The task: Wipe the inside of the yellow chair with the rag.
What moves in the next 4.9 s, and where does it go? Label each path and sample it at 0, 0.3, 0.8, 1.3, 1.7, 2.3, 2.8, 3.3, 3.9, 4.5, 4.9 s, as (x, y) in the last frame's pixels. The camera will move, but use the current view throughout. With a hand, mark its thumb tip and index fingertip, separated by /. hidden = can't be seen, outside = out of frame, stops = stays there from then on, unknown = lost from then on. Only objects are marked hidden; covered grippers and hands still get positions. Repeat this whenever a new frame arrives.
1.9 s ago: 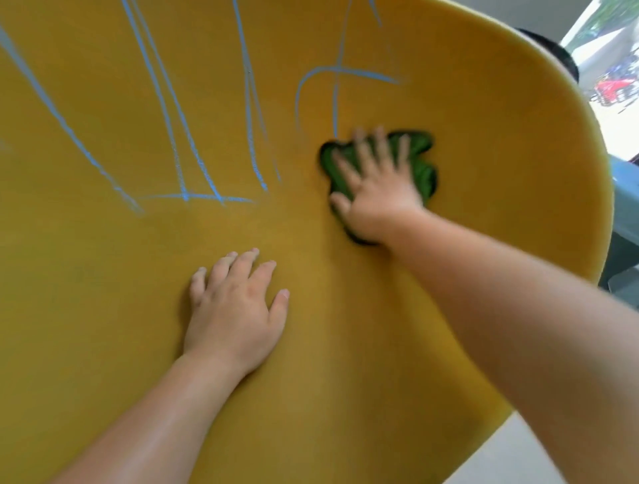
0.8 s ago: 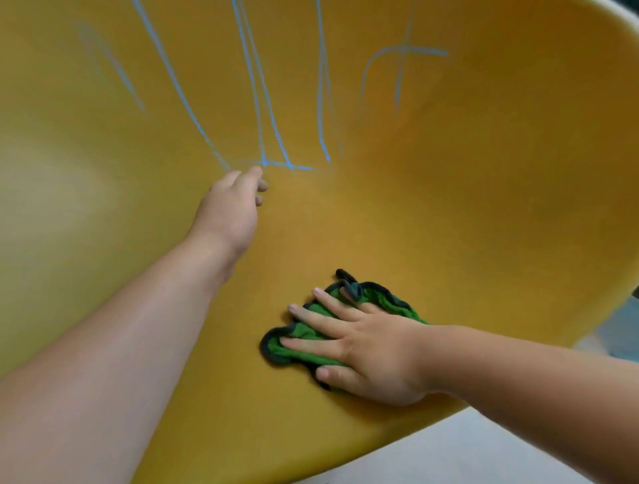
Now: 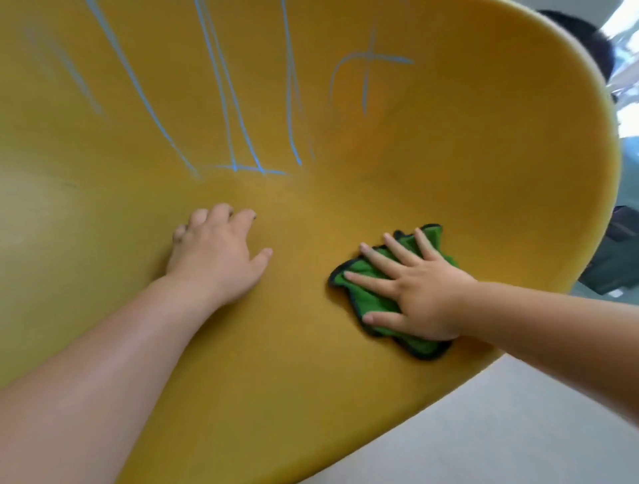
green rag with dark trim: (401, 289) (464, 122) (341, 209) (360, 149) (449, 104) (401, 210) (266, 288) (364, 174) (328, 135) (405, 125) (315, 173)
left hand: (271, 246)/(251, 212) (311, 242)/(294, 199) (309, 243)/(290, 214) (300, 239)/(283, 211) (298, 240)/(282, 212) (231, 186)/(250, 175) (182, 195)/(209, 209) (192, 192)/(210, 209) (156, 186)/(176, 210) (207, 210)/(202, 205) (252, 235)/(234, 196)
right hand: (361, 313)/(343, 268) (426, 136)/(429, 90) (309, 225)/(299, 189) (322, 164)/(328, 125) (400, 126)/(412, 77) (358, 232)/(354, 199) (223, 325)/(199, 289) (310, 185)/(328, 148) (280, 139)/(308, 104) (363, 140)/(385, 98) (278, 199)/(265, 167)

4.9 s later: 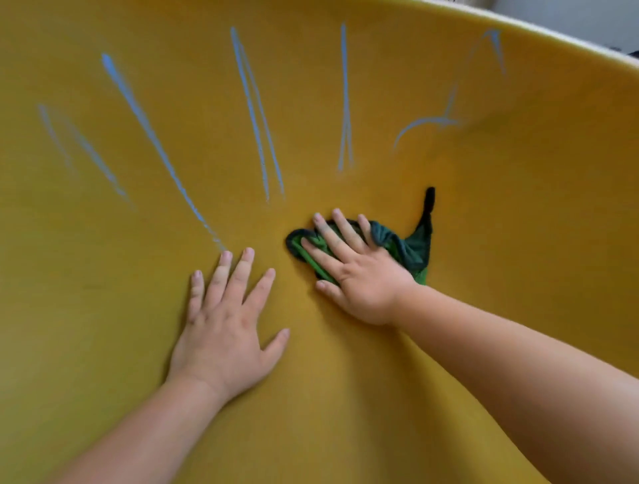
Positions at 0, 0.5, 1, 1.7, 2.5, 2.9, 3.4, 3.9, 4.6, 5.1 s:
green rag with dark trim: (361, 251) (452, 107) (494, 89) (457, 104) (381, 162) (489, 135) (364, 311) (380, 307) (257, 475) (243, 376)
left hand: (286, 331)/(267, 275) (285, 332)/(264, 276) (287, 331)/(266, 276) (287, 331)/(265, 276) (285, 331)/(263, 277) (285, 329)/(262, 278) (288, 326)/(266, 271) (217, 325)/(246, 296) (73, 342)/(169, 311) (116, 331)/(111, 316)
right hand: (316, 282)/(304, 240) (394, 131)/(420, 73) (439, 110)/(468, 49) (413, 122)/(435, 75) (348, 180)/(367, 137) (464, 145)/(472, 93) (347, 333)/(339, 287) (351, 313)/(361, 272) outside (168, 445)/(193, 363)

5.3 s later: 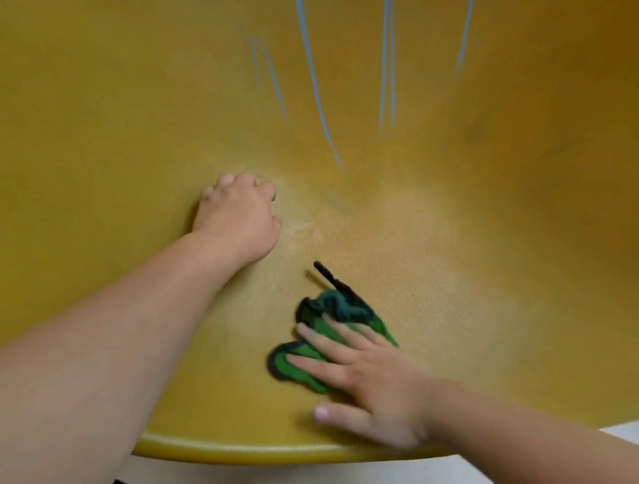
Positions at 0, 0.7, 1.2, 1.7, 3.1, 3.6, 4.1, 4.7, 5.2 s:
green rag with dark trim: (329, 339) (331, 145) (259, 147) (217, 99) (441, 13) (338, 25) (294, 93) (471, 152) outside
left hand: (279, 210)/(269, 191) (256, 221)/(229, 153) (165, 83)/outside (178, 105)/outside (189, 110)/outside (178, 106)/outside (179, 102)/outside (302, 205)/(338, 108) (314, 230)/(356, 135)
right hand: (312, 408)/(286, 348) (311, 183)/(298, 151) (248, 189)/(235, 149) (189, 154)/(188, 88) (376, 10)/outside (311, 79)/(310, 38) (245, 146)/(259, 95) (408, 167)/(436, 138) outside

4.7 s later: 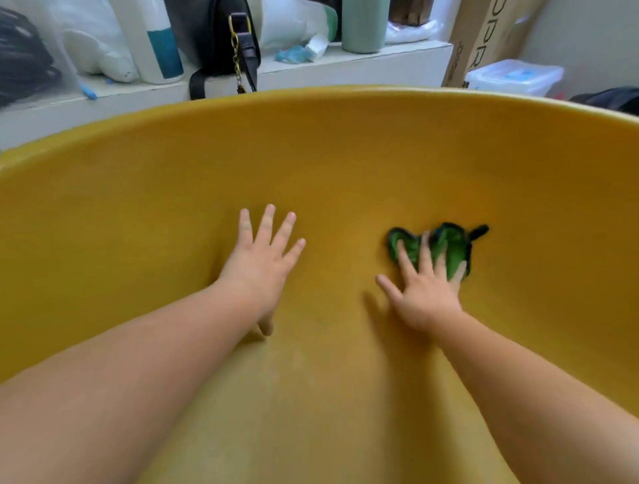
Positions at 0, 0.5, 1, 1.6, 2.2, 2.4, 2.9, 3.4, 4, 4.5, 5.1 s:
green rag with dark trim: (434, 251) (535, 97) (459, 152) (399, 152) (510, 219) (504, 214) (550, 248) (336, 313) (393, 280) (307, 468) (188, 412)
left hand: (279, 333)/(303, 233) (296, 354)/(325, 249) (304, 357)/(328, 248) (309, 357)/(332, 247) (312, 357)/(333, 249) (311, 359)/(334, 251) (311, 360)/(338, 260) (301, 360)/(273, 283) outside/(168, 389) outside/(140, 404) (86, 480)/(72, 397)
right hand: (379, 272)/(400, 239) (457, 123)/(498, 73) (419, 169)/(422, 133) (381, 143)/(392, 100) (472, 230)/(496, 190) (459, 229)/(489, 191) (503, 270)/(524, 218) (310, 340)/(313, 294) (352, 284)/(386, 248) outside/(260, 457) (166, 435)/(140, 388)

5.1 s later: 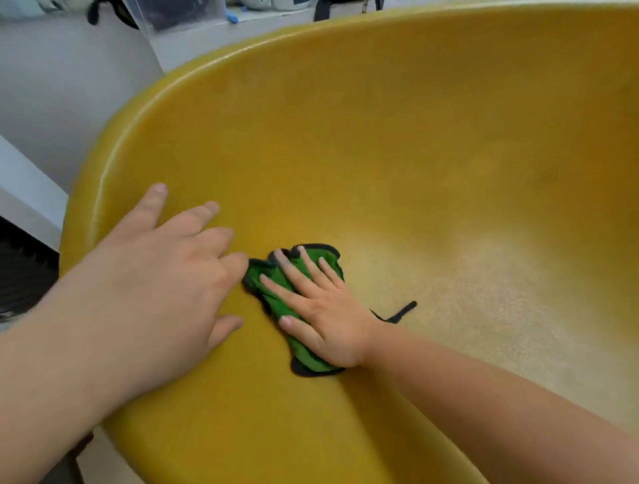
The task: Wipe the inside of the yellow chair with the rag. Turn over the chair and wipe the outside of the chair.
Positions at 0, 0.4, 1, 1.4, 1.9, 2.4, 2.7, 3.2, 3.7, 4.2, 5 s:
green rag with dark trim: (298, 304) (339, 143) (287, 316) (272, 197) (300, 314) (218, 359) (117, 483) hidden hidden hidden outside
yellow plastic chair: (384, 250) (384, 250) (384, 250) (384, 250) (384, 250) (384, 250) (384, 250) (384, 250) (384, 250) (389, 316) (330, 245)
left hand: (239, 321)/(224, 263) (196, 219)/(185, 129) (170, 95)/(160, 99) (119, 162)/(101, 156) unknown
right hand: (280, 318)/(262, 276) (300, 126)/(332, 105) (284, 270)/(287, 254) (260, 130)/(300, 129) (219, 81)/(342, 137) (193, 189)/(273, 203) outside/(77, 472) unknown

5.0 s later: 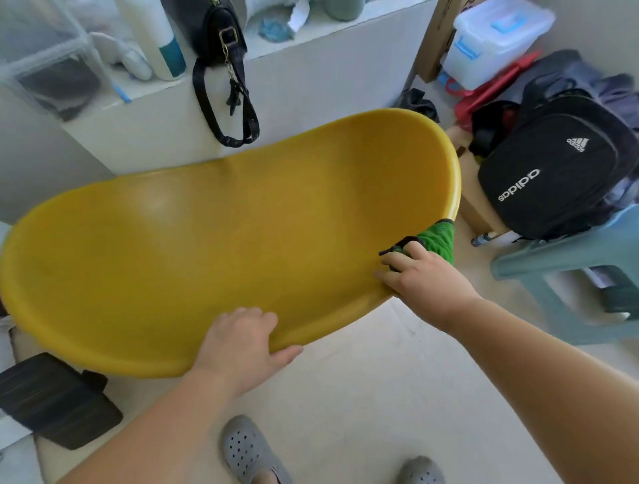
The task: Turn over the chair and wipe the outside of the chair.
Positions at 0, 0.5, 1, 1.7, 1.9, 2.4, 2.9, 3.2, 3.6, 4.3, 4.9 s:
green rag with dark trim: (427, 242) (493, 241) (522, 263) (437, 248) (430, 229) (446, 245) (453, 248) (467, 211) (436, 215) (442, 199) (458, 207)
yellow plastic chair: (240, 245) (247, 247) (291, 236) (319, 247) (319, 242) (342, 251) (344, 258) (334, 252) (365, 265) (370, 261) (370, 261)
left hand: (302, 346)/(265, 341) (459, 275)/(424, 246) (492, 243)/(472, 207) (472, 230)/(468, 191) (464, 200)/(447, 175) (476, 221)/(461, 200) (498, 192)/(483, 165) (472, 189)/(462, 168) (506, 214)/(487, 198) (510, 211)/(491, 202) (511, 210)/(493, 203)
right hand: (398, 289)/(379, 272) (510, 246)/(487, 230) (525, 229)/(509, 238) (431, 213)/(435, 223) (426, 207)/(424, 213) (454, 200)/(449, 211) (452, 223)/(448, 204) (475, 215)/(461, 191) (443, 188)/(439, 174) (466, 198)/(433, 168) (481, 180)/(459, 160)

